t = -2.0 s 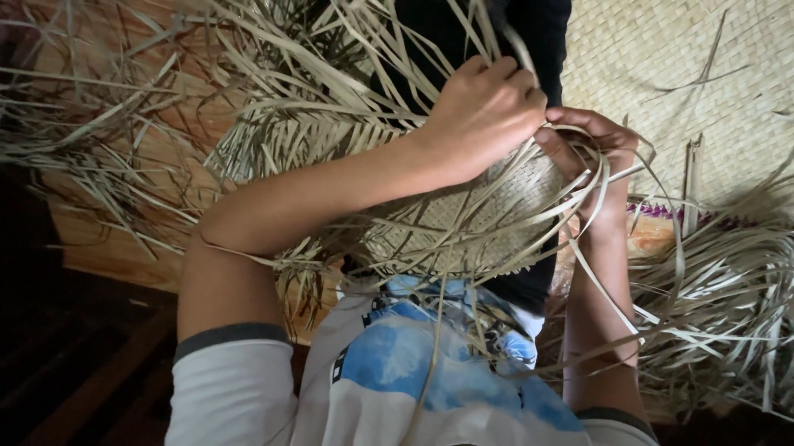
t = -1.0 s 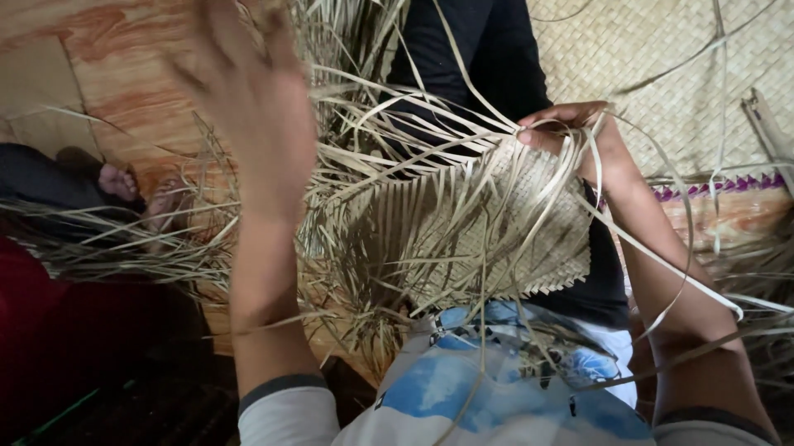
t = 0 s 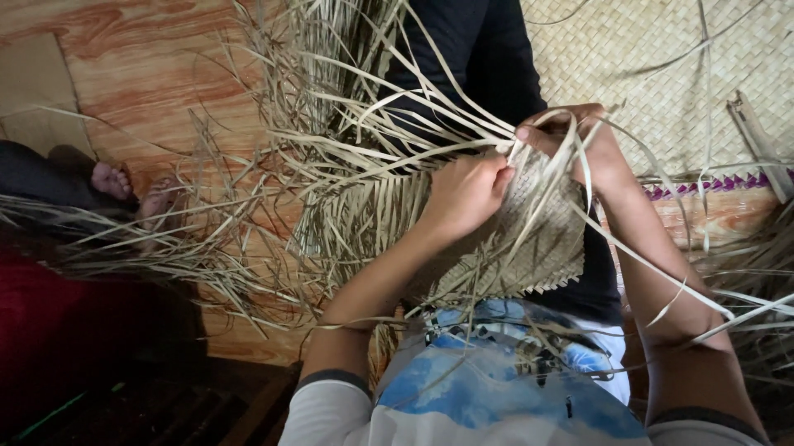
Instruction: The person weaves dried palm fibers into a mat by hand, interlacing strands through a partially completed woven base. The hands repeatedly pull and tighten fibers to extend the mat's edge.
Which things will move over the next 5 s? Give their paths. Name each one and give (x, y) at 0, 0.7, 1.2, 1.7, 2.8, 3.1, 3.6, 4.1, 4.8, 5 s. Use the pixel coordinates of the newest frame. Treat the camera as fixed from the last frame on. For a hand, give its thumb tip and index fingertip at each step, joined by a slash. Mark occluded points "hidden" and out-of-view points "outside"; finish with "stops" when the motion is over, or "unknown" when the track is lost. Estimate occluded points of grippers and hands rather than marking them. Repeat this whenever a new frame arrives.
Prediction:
partially woven palm mat with loose strands: (465, 229) (458, 222) (461, 221) (457, 229) (451, 244) (442, 246) stops
left hand: (512, 176)/(502, 185) (561, 198)/(546, 145) (499, 276)/(499, 269) (389, 353)/(402, 353) (486, 164)/(458, 174) (487, 146)/(468, 168) (489, 189)/(473, 162) (478, 155)/(481, 157) (497, 164)/(494, 173) (477, 150)/(478, 146)
right hand: (516, 133)/(521, 130) (522, 117)/(518, 106) (561, 81)/(544, 113) (571, 33)/(598, 67) (492, 171)/(505, 159) (500, 161)/(506, 159) (505, 155)/(520, 172) (498, 165)/(504, 148) (496, 163)/(510, 150) (500, 162)/(500, 149)

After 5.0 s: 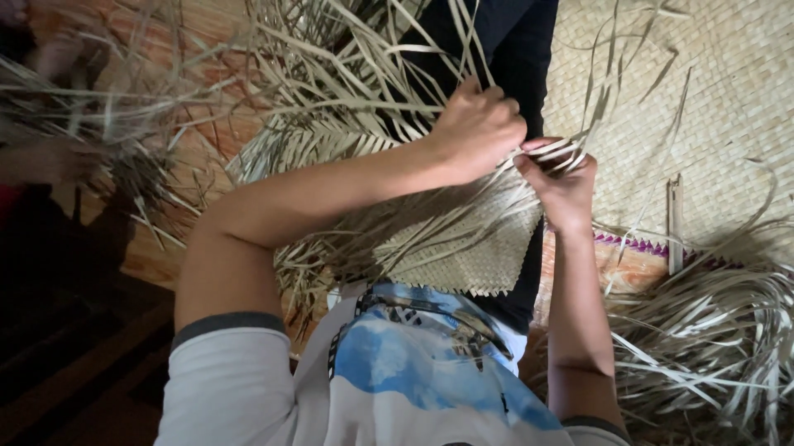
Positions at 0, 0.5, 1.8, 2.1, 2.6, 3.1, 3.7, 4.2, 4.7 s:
partially woven palm mat with loose strands: (434, 217) (438, 211) (439, 205) (434, 211) (431, 207) (456, 205) (478, 207) (486, 205) (495, 207)
left hand: (499, 139)/(502, 135) (499, 141)/(507, 138) (518, 170)/(514, 173) (512, 194)/(501, 198) (292, 324)/(308, 327) (562, 149)/(547, 143) (583, 196)/(583, 197) (592, 195)/(575, 191) (588, 156)/(586, 162)
right hand: (516, 157)/(523, 145) (519, 157)/(528, 145) (521, 142)/(525, 152) (515, 156)/(528, 150) (520, 157)/(526, 154) (539, 159)/(554, 157) (575, 190)/(582, 178) (582, 181)/(592, 174) (589, 176)/(590, 176)

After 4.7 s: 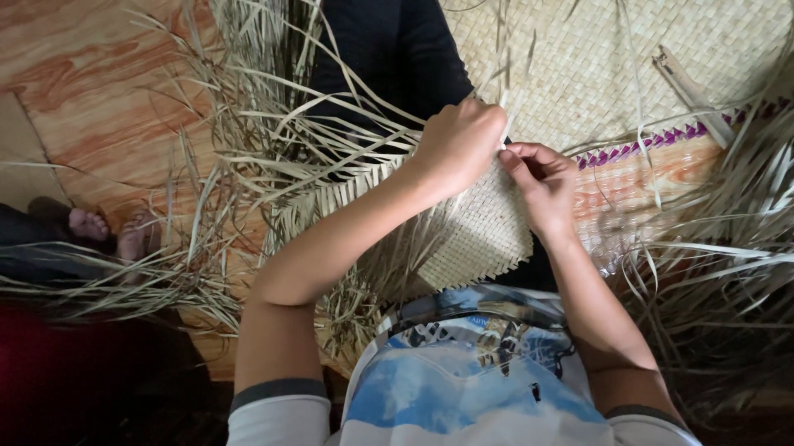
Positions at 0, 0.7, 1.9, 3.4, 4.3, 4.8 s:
partially woven palm mat with loose strands: (431, 223) (425, 229) (412, 230) (417, 230) stops
left hand: (484, 137)/(486, 142) (474, 145)/(476, 170) (462, 139)/(463, 154) (476, 144)/(481, 140) (488, 152)/(487, 138) (481, 141)/(480, 145)
right hand: (499, 152)/(500, 151) (493, 153)/(497, 152) (477, 150)/(481, 150) (488, 157)/(488, 145) (484, 156)/(488, 154) (494, 152)/(490, 147)

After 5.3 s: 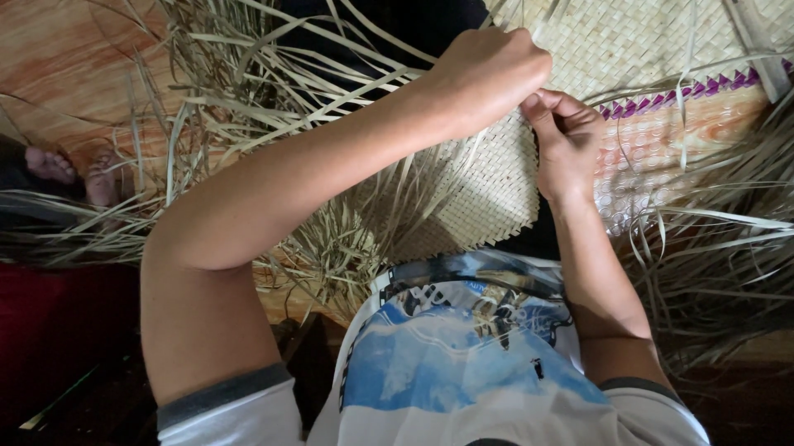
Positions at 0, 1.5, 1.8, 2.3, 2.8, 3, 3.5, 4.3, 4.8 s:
partially woven palm mat with loose strands: (437, 186) (436, 189) (438, 189) (439, 189) (419, 192) (421, 186) stops
left hand: (513, 78)/(513, 90) (520, 84)/(506, 97) (514, 79)/(510, 85) (509, 71)/(502, 85) (393, 100)/(382, 9) (493, 93)/(436, 94) (495, 83)/(459, 95) (489, 98)/(445, 93) (489, 98)/(455, 93)
right hand: (526, 100)/(522, 87) (525, 99)/(522, 94) (527, 97)/(521, 94) (523, 95)/(522, 91) (512, 103)/(513, 96) (515, 101)/(517, 100) (511, 102)/(516, 86) (517, 96)/(522, 89) (511, 107)/(512, 99)

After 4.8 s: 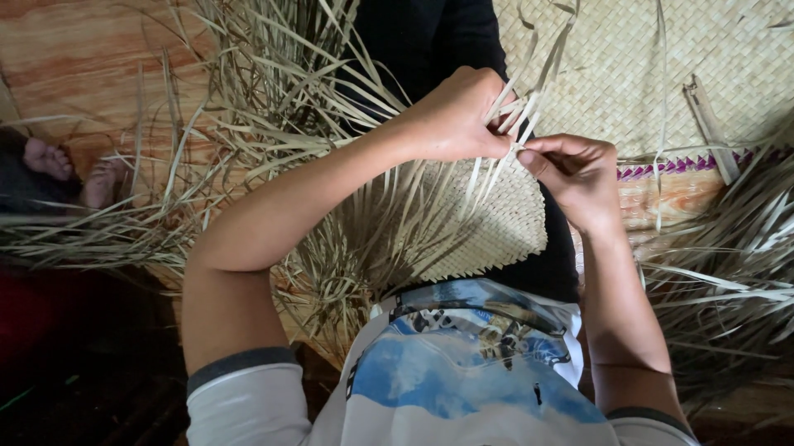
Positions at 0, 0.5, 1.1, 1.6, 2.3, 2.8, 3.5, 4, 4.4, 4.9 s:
partially woven palm mat with loose strands: (444, 211) (448, 207) (448, 209) (443, 210) (442, 216) (440, 218) (433, 216) (439, 219) (439, 220) (429, 221)
left hand: (507, 144)/(484, 135) (507, 135)/(483, 126) (504, 130)/(478, 110) (506, 131)/(488, 120) (517, 141)/(497, 116) (511, 145)/(493, 121) (506, 142)/(492, 129) (517, 142)/(478, 118) stops
right hand: (521, 155)/(522, 149) (556, 133)/(548, 119) (531, 166)/(532, 161) (552, 153)/(533, 150) (523, 147)/(533, 134) (522, 150)/(529, 145) (509, 152)/(511, 149) (527, 130)/(525, 136) (518, 149)/(528, 139) (502, 151)/(503, 149)

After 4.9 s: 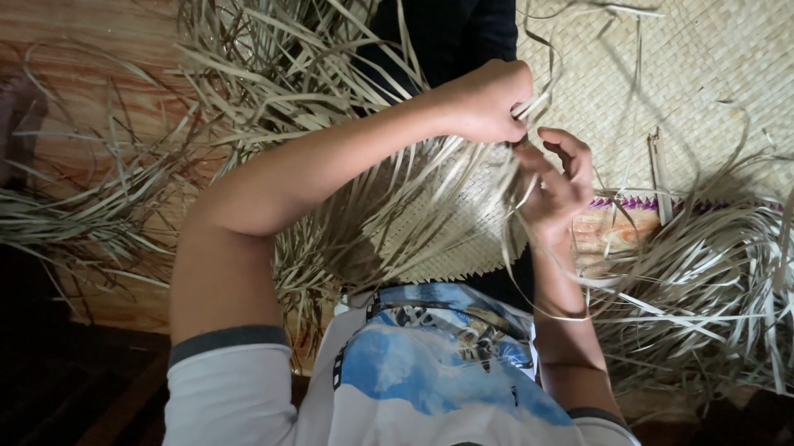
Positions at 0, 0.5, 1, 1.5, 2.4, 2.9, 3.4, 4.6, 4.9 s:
left hand: (515, 132)/(504, 115) (526, 133)/(498, 121) (513, 126)/(489, 117) (517, 138)/(499, 134) (506, 128)/(509, 133) (504, 127)/(511, 133) (489, 137)/(486, 140) (608, 117)/(579, 132) (504, 113)/(498, 111)
right hand: (521, 150)/(524, 148) (525, 139)/(529, 136) (517, 159)/(526, 136) (518, 140)/(520, 135) (519, 142)/(519, 136) (528, 156)/(516, 133) (507, 133)/(515, 128) (508, 137)/(512, 130) (508, 135)/(509, 132)

